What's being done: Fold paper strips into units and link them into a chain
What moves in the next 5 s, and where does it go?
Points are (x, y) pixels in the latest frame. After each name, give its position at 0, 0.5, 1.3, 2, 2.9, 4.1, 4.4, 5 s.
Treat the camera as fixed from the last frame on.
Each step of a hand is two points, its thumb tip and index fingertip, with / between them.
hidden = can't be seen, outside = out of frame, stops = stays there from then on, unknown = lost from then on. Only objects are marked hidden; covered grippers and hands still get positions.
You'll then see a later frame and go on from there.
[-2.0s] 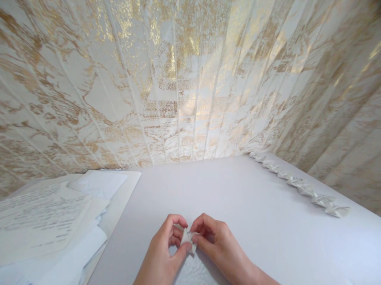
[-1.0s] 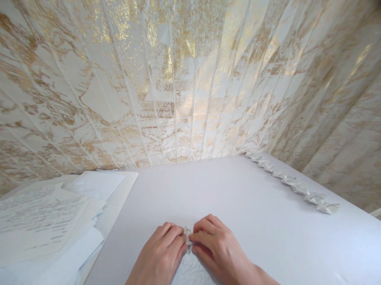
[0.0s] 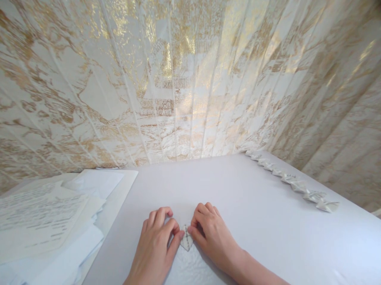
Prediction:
left hand: (178, 230)/(177, 238) (174, 231)/(178, 234) (178, 236)/(183, 237) (181, 244)/(185, 248) (184, 234)/(181, 242) (182, 239)/(189, 228) (186, 251)/(188, 234) (181, 232)/(179, 242)
right hand: (192, 228)/(193, 233) (190, 229)/(191, 227) (188, 247)/(188, 237) (199, 245)/(192, 243) (197, 233)/(196, 234) (202, 238)/(193, 233) (206, 247)/(189, 239) (193, 232)/(190, 239)

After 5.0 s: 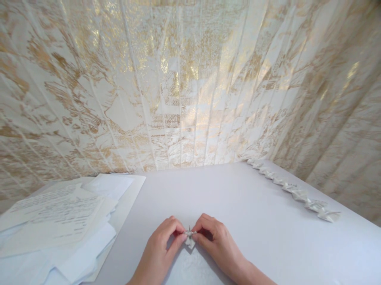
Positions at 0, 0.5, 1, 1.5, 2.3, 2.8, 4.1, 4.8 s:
small folded paper boat: (190, 239) (192, 222) (190, 239) (190, 235) (190, 239) (191, 229) (190, 243) (187, 245)
left hand: (185, 232)/(183, 242) (182, 225)/(181, 231) (193, 250)/(192, 235) (187, 240)/(190, 239) (188, 242)/(187, 253) (180, 236)/(183, 230) (180, 252)/(182, 254) (182, 253)/(185, 247)
right hand: (195, 234)/(193, 239) (202, 215)/(201, 223) (199, 226)/(199, 231) (192, 243)/(191, 229) (195, 241)/(193, 247) (209, 231)/(197, 222) (203, 240)/(191, 239) (202, 245)/(189, 242)

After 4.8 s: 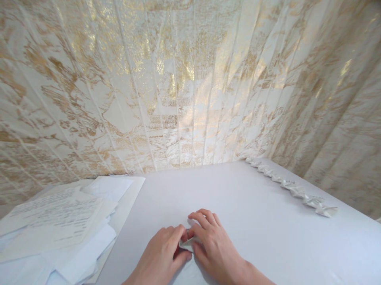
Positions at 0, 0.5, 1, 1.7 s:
small folded paper boat: (187, 245) (189, 243) (251, 228) (338, 219)
left hand: (182, 253)/(185, 247) (184, 251)/(187, 250) (184, 250)/(188, 237) (187, 245)/(189, 242)
right hand: (202, 244)/(189, 241) (196, 242)/(189, 241) (253, 224)/(255, 232) (344, 218)/(337, 220)

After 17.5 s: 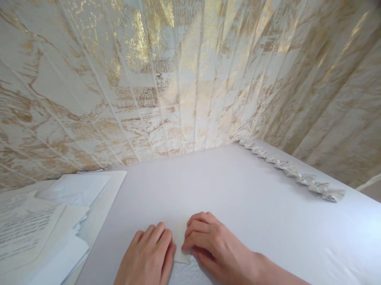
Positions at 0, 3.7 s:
white paper sheet with writing: (179, 241) (170, 264)
right hand: (195, 248)/(182, 257) (190, 266)/(178, 262)

